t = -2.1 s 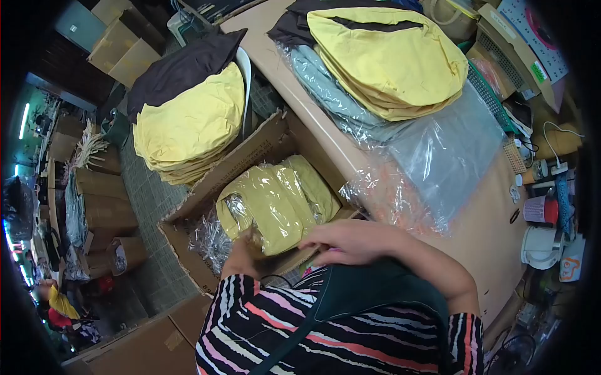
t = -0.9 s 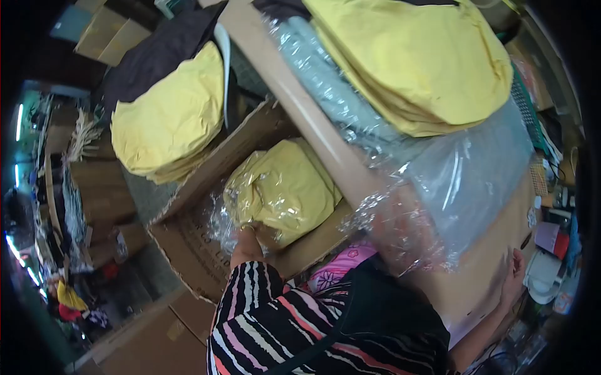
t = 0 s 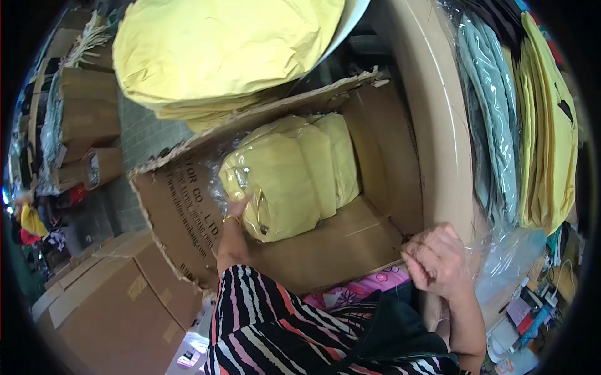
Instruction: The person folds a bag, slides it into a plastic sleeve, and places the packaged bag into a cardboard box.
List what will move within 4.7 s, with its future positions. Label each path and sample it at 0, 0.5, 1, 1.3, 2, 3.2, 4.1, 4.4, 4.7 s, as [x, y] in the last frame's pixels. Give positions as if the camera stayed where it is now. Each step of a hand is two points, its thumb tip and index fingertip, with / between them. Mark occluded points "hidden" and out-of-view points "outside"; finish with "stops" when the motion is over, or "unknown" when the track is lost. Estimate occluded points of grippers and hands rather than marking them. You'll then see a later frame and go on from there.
yellow bag in clear plastic sleeve: [277, 183] [300, 173] [302, 173] [304, 165] [300, 170] [316, 173] [292, 179] [301, 178] [310, 172]
left hand: [247, 187]/[233, 187] [271, 182]/[243, 184] [314, 149]/[315, 139] [341, 159]/[348, 151] [281, 142]/[279, 127] [325, 146]/[319, 132] [278, 150]/[278, 136] [292, 164]/[303, 157] [323, 151]/[327, 141]

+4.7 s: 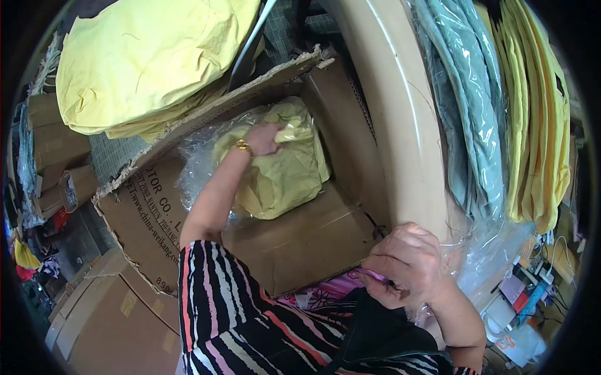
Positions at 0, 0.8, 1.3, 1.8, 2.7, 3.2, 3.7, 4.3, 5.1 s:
yellow bag in clear plastic sleeve: [268, 169] [279, 164] [240, 181] [247, 193] [272, 159] [261, 163] [274, 156] [273, 157] [268, 158]
left hand: [279, 144]/[282, 133] [292, 148]/[295, 131] [224, 147]/[221, 132] [237, 194]/[246, 180] [232, 170]/[228, 150] [226, 205]/[223, 211] [275, 201]/[278, 208] [249, 148]/[242, 139] [250, 177]/[240, 172]

